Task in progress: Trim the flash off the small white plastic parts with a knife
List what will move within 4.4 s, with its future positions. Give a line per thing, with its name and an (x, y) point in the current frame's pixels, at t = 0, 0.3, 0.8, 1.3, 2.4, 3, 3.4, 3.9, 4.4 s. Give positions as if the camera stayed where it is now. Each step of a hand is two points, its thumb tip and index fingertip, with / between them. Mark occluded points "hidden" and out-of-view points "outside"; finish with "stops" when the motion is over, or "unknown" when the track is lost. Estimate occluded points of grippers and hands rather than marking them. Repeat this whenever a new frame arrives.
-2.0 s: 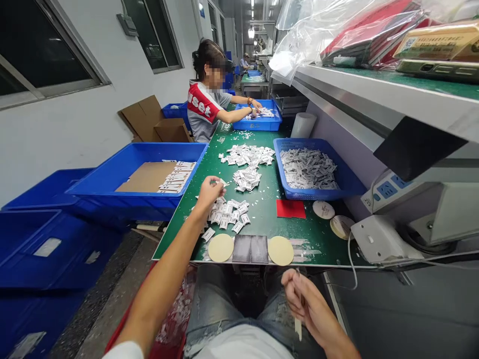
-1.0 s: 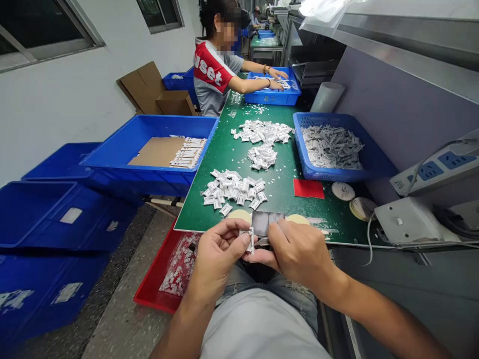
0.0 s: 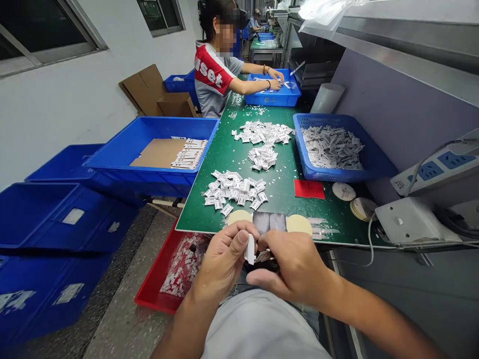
trimming knife with pale handle: (266, 256) (266, 250) (267, 255) (315, 271) (293, 251) (274, 255) (273, 257) (273, 259) (279, 258)
small white plastic part: hidden hidden hidden hidden (252, 238) (253, 255) (253, 255) (254, 251) (250, 246)
left hand: (247, 229)/(256, 240) (244, 230)/(253, 241) (247, 230)/(254, 240) (243, 173)/(241, 176) (248, 229)/(255, 212) (250, 246)/(262, 239) (250, 247)/(261, 238) (251, 244)/(260, 236) (245, 230)/(261, 237)
right hand: (249, 280)/(262, 255) (247, 269)/(270, 252) (253, 268)/(273, 257) (321, 298)/(296, 275) (282, 264)/(279, 250) (254, 279)/(290, 261) (256, 271)/(289, 260) (258, 274)/(289, 262) (264, 271)/(268, 268)

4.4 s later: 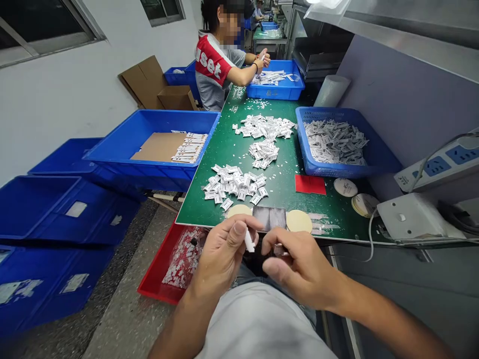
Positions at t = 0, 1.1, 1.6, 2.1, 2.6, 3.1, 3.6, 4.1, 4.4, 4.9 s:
trimming knife with pale handle: (278, 251) (278, 259) (325, 282) (308, 241) (270, 250) (270, 250) (269, 256) (271, 256) (271, 249) (269, 248)
small white plastic part: hidden hidden hidden (241, 191) (249, 243) (249, 245) (250, 240) (252, 249) stops
left hand: (244, 223)/(260, 231) (249, 214)/(263, 225) (256, 156)/(252, 153) (244, 187)/(244, 180) (251, 237)/(249, 230) (252, 238)/(249, 230) (252, 232)/(248, 227) (249, 227)/(263, 236) (248, 229)/(264, 247) (248, 227)/(263, 245)
right hand: (262, 264)/(266, 261) (275, 275)/(283, 267) (321, 250)/(311, 259) (302, 241)/(293, 243) (251, 268)/(279, 251) (255, 262)/(281, 253) (258, 275)/(271, 259) (258, 277)/(266, 252) (255, 275)/(275, 252) (257, 270)/(276, 253)

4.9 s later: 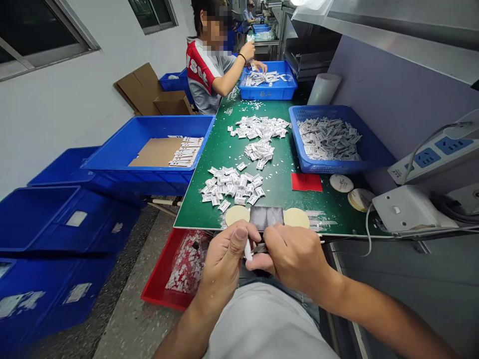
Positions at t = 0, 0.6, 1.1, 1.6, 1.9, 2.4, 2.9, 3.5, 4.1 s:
trimming knife with pale handle: (263, 246) (297, 247) (325, 274) (302, 237) (273, 247) (263, 251) (262, 251) (269, 248) (261, 247)
small white plastic part: hidden hidden hidden (246, 209) (240, 239) (240, 250) (239, 247) (246, 246) (245, 248)
left hand: (241, 226)/(257, 243) (237, 184)/(243, 188) (264, 158)/(259, 154) (247, 204)/(246, 190) (237, 230)/(245, 215) (243, 244)/(239, 237) (244, 239)/(238, 234) (242, 233)/(251, 232) (237, 225)/(248, 244)
right hand: (251, 268)/(271, 251) (302, 246)/(297, 266) (316, 247)/(312, 257) (296, 239)/(288, 241) (259, 273)/(274, 251) (243, 271)/(275, 253) (245, 266)/(276, 255) (253, 249)/(254, 269) (243, 270)/(270, 251)

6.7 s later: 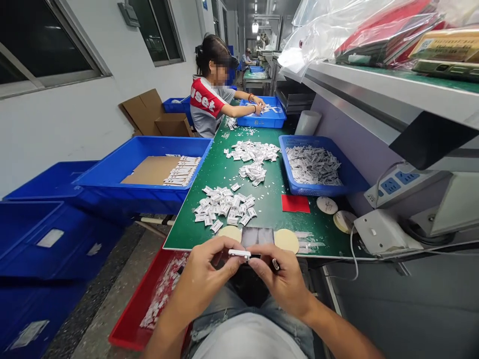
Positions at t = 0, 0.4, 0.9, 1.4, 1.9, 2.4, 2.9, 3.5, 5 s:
trimming knife with pale handle: (275, 264) (262, 262) (259, 268) (256, 264) (255, 269) (259, 267) (251, 264) (252, 267) (305, 266)
small white plastic part: (239, 254) (234, 247) (240, 263) (238, 263) (237, 262) (240, 266) (236, 270) (238, 270) hidden
left hand: (241, 253)/(243, 256) (234, 243)/(233, 234) (243, 257)/(242, 250) (240, 257)/(239, 251) (239, 256)/(239, 250) (236, 251)/(249, 253) (229, 247)/(237, 269) (232, 243)/(239, 266) (228, 171)/(227, 170)
right hand: (254, 263)/(248, 252) (250, 267)/(247, 247) (244, 287)/(265, 268) (241, 284)/(266, 267) (241, 279)/(267, 271) (245, 269)/(245, 292) (234, 288)/(256, 268) (237, 280)/(262, 271) (295, 266)/(292, 260)

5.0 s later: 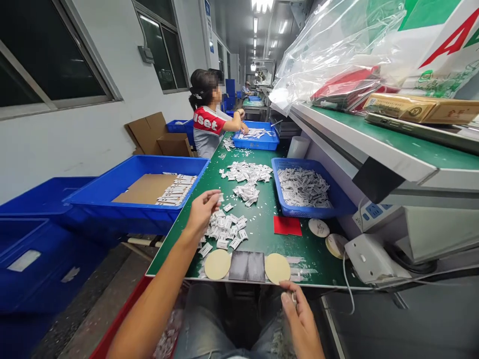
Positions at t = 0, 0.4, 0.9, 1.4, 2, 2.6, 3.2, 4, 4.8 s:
trimming knife with pale handle: (294, 298) (262, 288) (223, 290) (226, 287) (226, 297) (227, 297) (231, 294) (258, 311) (294, 321)
small white plastic part: (218, 201) (201, 256) (207, 281) (209, 280) (211, 280) (209, 294) (214, 299) hidden hidden
left hand: (220, 193)/(219, 192) (199, 250)/(203, 238) (208, 272)/(207, 265) (209, 273)/(208, 266) (211, 273)/(210, 265) (208, 271)/(213, 286) (213, 273)/(218, 288) (221, 223)/(219, 226) (235, 187)/(233, 185)
right hand: (283, 298)/(281, 291) (252, 286)/(248, 281) (204, 300)/(233, 292) (206, 299)/(236, 290) (208, 304)/(226, 311) (205, 320)/(233, 298) (210, 314)/(241, 300) (257, 318)/(254, 341) (291, 290)/(290, 306)

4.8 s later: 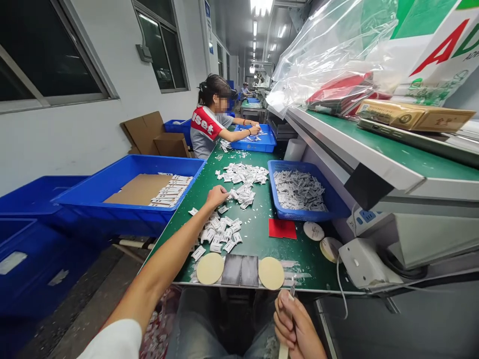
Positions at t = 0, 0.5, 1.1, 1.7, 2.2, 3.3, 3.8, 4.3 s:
trimming knife with pale handle: (287, 327) (261, 283) (228, 285) (223, 287) (223, 290) (220, 298) stops
small white plastic part: hidden (206, 251) (207, 281) (203, 285) (204, 284) (202, 306) (203, 305) (205, 303)
left hand: (231, 188)/(229, 187) (208, 245)/(210, 237) (211, 276)/(213, 271) (207, 278)/(210, 272) (209, 277)/(210, 273) (200, 278)/(205, 302) (202, 277)/(207, 301) (202, 274)/(208, 299)
right hand: (284, 295)/(283, 311) (249, 285)/(248, 292) (208, 304)/(238, 290) (203, 307)/(236, 291) (205, 306)/(236, 298) (195, 324)/(227, 301) (199, 323)/(231, 301) (201, 321)/(231, 305)

